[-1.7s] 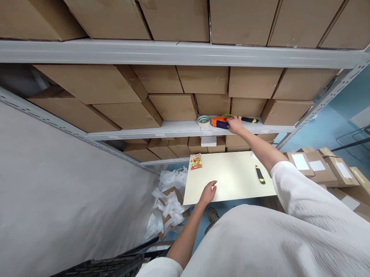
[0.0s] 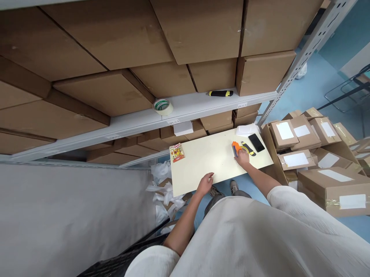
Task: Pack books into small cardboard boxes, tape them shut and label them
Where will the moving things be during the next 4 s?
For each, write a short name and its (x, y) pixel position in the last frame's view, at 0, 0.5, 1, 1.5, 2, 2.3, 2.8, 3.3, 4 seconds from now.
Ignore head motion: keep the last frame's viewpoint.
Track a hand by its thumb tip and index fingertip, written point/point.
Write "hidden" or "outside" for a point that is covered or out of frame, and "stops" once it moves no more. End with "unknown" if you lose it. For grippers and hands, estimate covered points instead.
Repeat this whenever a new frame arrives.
thin white wrapping sheet: hidden hidden hidden hidden hidden hidden hidden (159, 189) (119, 200)
left hand: (212, 178)/(214, 174) (205, 171)/(205, 165) (196, 197)/(195, 192) (184, 237)/(182, 229) (171, 237)/(168, 230) (161, 222)/(159, 218) (168, 211)/(165, 209) (168, 207)/(165, 205) (156, 204)/(153, 201)
right hand: (235, 157)/(236, 152) (225, 157)/(225, 154) (211, 174)/(210, 172) (193, 204)/(193, 203) (173, 211)/(172, 211) (157, 200)/(157, 201) (161, 188)/(162, 187) (156, 189)/(153, 187) (113, 196)/(107, 194)

